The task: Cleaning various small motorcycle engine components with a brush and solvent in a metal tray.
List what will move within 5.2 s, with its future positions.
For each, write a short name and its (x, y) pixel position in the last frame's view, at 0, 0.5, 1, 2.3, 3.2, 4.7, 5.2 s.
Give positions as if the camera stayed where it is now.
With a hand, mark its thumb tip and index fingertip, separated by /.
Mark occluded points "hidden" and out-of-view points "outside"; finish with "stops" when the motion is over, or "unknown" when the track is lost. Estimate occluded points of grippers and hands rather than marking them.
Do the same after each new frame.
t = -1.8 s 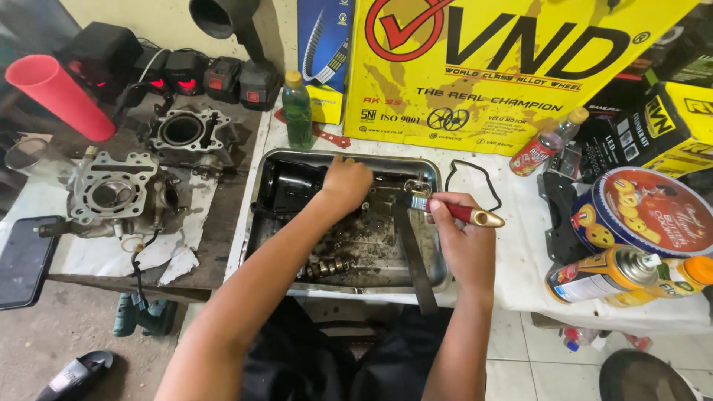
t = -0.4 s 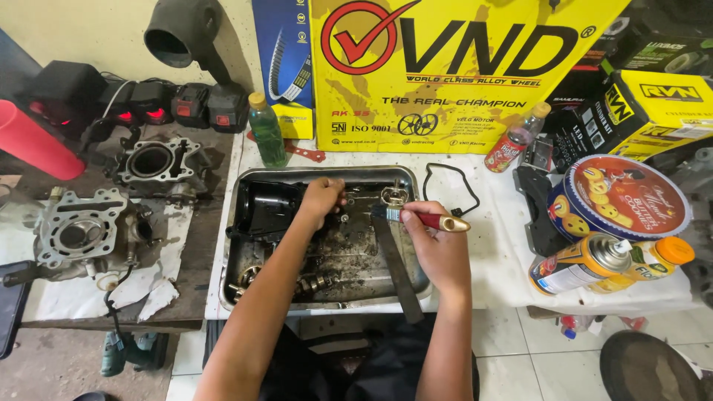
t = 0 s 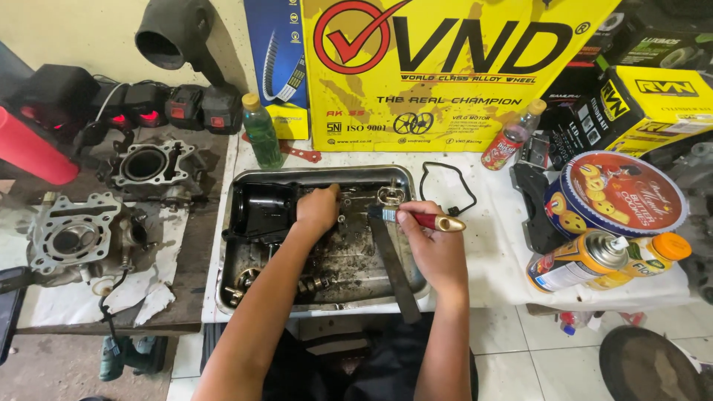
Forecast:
red-handled paintbrush: (416, 218) (416, 218) (413, 218) (390, 226) (378, 218) (392, 227) (384, 232)
handful of small metal nuts: hidden (338, 204) (326, 194) (316, 226) (291, 248) (337, 226) (332, 233)
left hand: (333, 203)/(334, 198) (342, 207)/(336, 205) (325, 165)/(323, 180) (308, 220)/(322, 228) (289, 242)/(293, 258) (333, 225)/(340, 221) (329, 227)/(333, 232)
right hand: (399, 216)/(398, 211) (400, 216)/(400, 211) (398, 216)/(398, 211) (375, 226)/(373, 218) (366, 224)/(365, 213) (387, 222)/(387, 216) (371, 231)/(374, 224)

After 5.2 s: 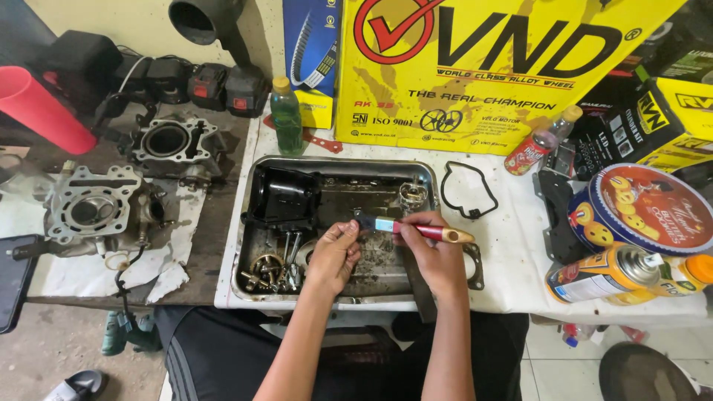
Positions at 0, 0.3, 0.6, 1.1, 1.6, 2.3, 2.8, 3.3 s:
left hand: (353, 220)/(356, 226) (348, 222)/(348, 233) (346, 222)/(346, 234) (344, 222)/(339, 234) (345, 223)/(342, 233) (345, 225)/(348, 230) (343, 227)/(352, 227) (346, 226)/(351, 224)

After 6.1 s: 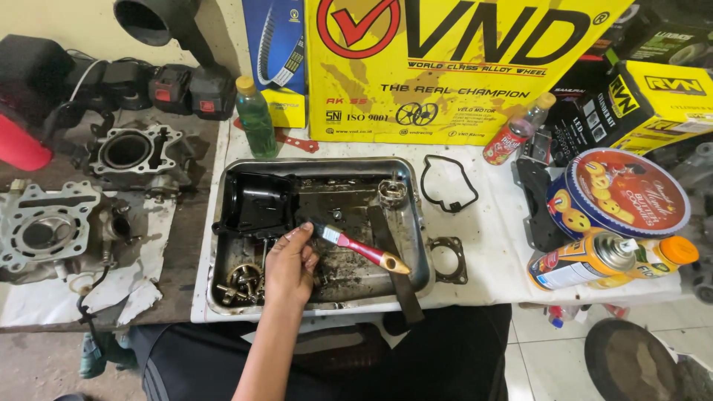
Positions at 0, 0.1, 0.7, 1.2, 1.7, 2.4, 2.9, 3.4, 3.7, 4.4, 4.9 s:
red-handled paintbrush: (356, 246) (357, 246) (350, 242) (352, 235) (367, 217) (387, 223) (383, 226) (373, 228) (374, 232) (377, 228) (364, 231)
handful of small metal nuts: hidden hidden hidden hidden hidden (319, 227) (314, 226) (313, 227) (318, 231) (309, 230) (296, 233)
left hand: (311, 224)/(302, 230) (311, 224)/(302, 230) (304, 223)/(296, 230) (295, 224)/(294, 226) (308, 209)/(298, 219) (312, 222)/(317, 225) (315, 224)/(315, 219) (312, 226)/(316, 218) (321, 229)/(322, 223) (308, 228)/(312, 221) (297, 232)/(302, 227)

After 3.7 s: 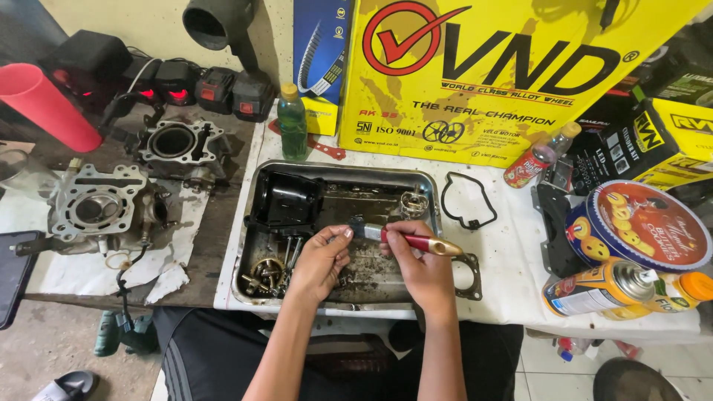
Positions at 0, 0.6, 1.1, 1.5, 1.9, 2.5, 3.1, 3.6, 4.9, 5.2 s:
red-handled paintbrush: (405, 238) (407, 235) (396, 236) (400, 235) (403, 237) (401, 238) (391, 240) (390, 240) (405, 241) (408, 242)
handful of small metal nuts: (348, 233) (340, 230) (329, 232) (333, 240) (331, 244) (326, 249) (341, 248) (341, 248) (338, 253) (335, 253)
left hand: (351, 231)/(352, 226) (340, 229)/(343, 223) (330, 231)/(334, 227) (330, 236)/(334, 238) (294, 258)/(285, 261) (323, 229)/(333, 223) (323, 219)/(348, 218) (323, 217)/(349, 217) (337, 228)/(353, 225) (340, 229)/(349, 224)

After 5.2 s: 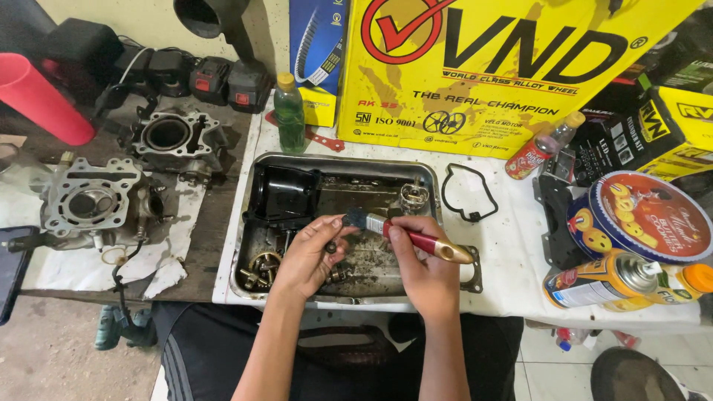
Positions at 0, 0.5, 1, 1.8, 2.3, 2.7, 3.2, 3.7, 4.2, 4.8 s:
red-handled paintbrush: (407, 234) (405, 232) (404, 233) (407, 231) (408, 232) (409, 232) (397, 227) (385, 232) (385, 238) (383, 238)
left hand: (337, 221)/(346, 216) (341, 223)/(344, 216) (337, 220)/(343, 216) (338, 224)/(342, 214) (291, 254)/(293, 256) (297, 239)/(313, 217) (325, 227)/(329, 210) (329, 228)/(328, 214) (321, 219)/(335, 212) (324, 219)/(336, 210)
right hand: (391, 229)/(391, 222) (390, 227)/(391, 221) (389, 228)/(390, 220) (397, 227)/(396, 221) (396, 227)/(395, 221) (396, 226)/(395, 219) (385, 225)/(386, 218) (373, 240)/(374, 221) (380, 236)/(379, 226) (375, 239)/(375, 228)

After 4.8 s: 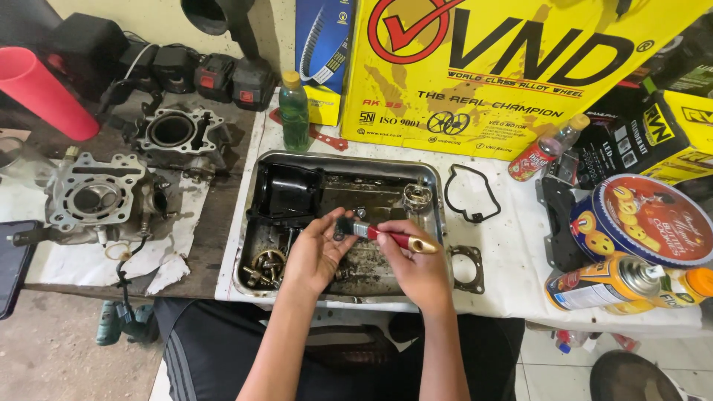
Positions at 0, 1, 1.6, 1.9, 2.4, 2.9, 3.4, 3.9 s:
red-handled paintbrush: (387, 236) (398, 232) (390, 233) (389, 233) (395, 229) (395, 228) (399, 227) (386, 236)
left hand: (328, 218)/(339, 209) (335, 225)/(342, 214) (326, 217)/(341, 214) (326, 217)/(341, 215) (325, 216)/(340, 215) (331, 222)/(341, 221) (294, 244)/(283, 251) (319, 217)/(332, 217)

